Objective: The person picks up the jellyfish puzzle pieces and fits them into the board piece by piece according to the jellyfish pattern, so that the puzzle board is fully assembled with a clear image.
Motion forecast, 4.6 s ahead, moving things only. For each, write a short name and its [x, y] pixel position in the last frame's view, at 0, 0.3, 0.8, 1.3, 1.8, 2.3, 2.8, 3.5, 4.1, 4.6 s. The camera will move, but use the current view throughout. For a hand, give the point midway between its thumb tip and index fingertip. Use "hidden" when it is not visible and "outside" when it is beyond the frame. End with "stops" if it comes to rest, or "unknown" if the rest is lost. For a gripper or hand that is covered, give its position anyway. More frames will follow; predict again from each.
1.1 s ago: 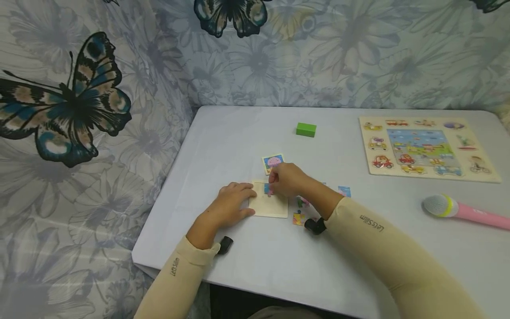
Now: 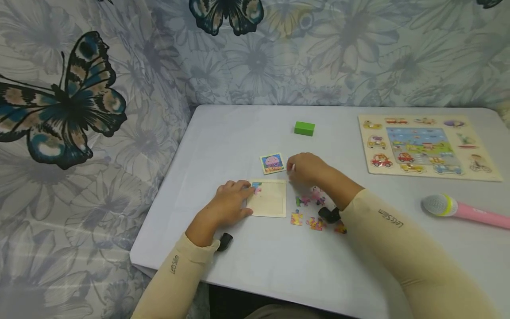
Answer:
pink jellyfish face puzzle piece: [316, 190] [316, 190] [312, 177] [268, 187] stops
light blue corner puzzle piece: [344, 191] [344, 191] [344, 191] [344, 191] [344, 191] [344, 190] [344, 190] [287, 184] [278, 187] [278, 186]
left hand: [261, 200] [262, 199] [263, 200] [262, 200] [264, 198] [265, 199] [269, 200] stops
right hand: [296, 176] [325, 184] [322, 178] [276, 184] [275, 184] [301, 176] [351, 192] [297, 182] [286, 183] [300, 191]

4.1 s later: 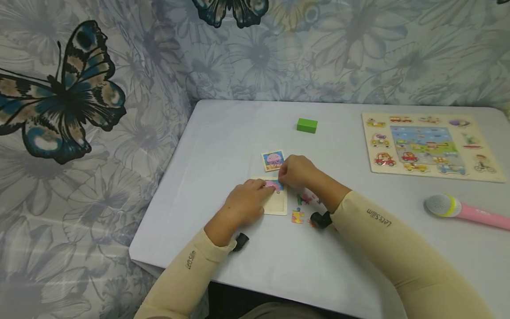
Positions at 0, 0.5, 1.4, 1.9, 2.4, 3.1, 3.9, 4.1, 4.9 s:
green and pink edge puzzle piece: [303, 199] [303, 199] [297, 190] [256, 191] [253, 192] [256, 193] [257, 194] [257, 194] hidden
pink and purple center puzzle piece: [320, 196] [320, 196] [320, 196] [320, 196] [320, 196] [320, 196] hidden hidden [291, 191]
left hand: [274, 197] [272, 195] [257, 192] [257, 191] [260, 191] [261, 190] [261, 189] [262, 189] [272, 189]
right hand: [287, 182] [302, 190] [309, 192] [274, 193] [271, 196] [271, 199] [294, 187] [319, 191] [300, 195]

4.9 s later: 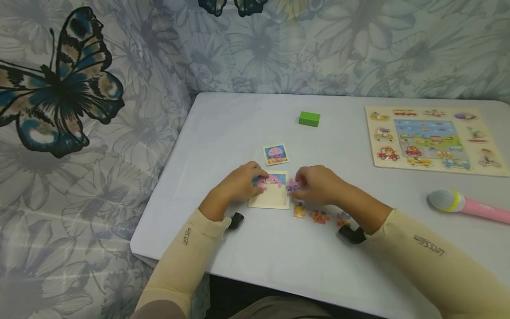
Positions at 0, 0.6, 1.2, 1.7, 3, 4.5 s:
pink and purple center puzzle piece: [293, 186] [267, 187] stops
pink and dark blue edge puzzle piece: [348, 201] [348, 201] [348, 201] [348, 201] [283, 189] [281, 190]
right hand: [302, 190] [278, 193] [280, 181] [321, 182] [295, 190] [308, 214]

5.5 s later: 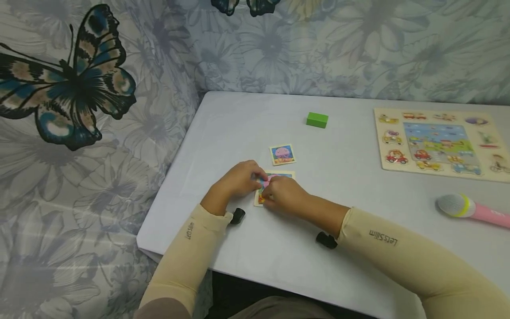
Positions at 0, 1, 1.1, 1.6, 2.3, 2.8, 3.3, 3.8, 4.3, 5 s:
orange and pink edge puzzle piece: [325, 217] [325, 217] [325, 217] [324, 218] [274, 198] stops
yellow, pink and blue corner puzzle piece: hidden hidden hidden hidden hidden hidden hidden [350, 222] [303, 205] [286, 199]
left hand: [271, 184] [272, 190] [272, 190] [279, 196] [277, 195] [279, 193] [279, 193] [289, 196] stops
right hand: [272, 202] [316, 208] [324, 212] [334, 222] [283, 203] [285, 204] [337, 214] [356, 225] [311, 209] [294, 204]

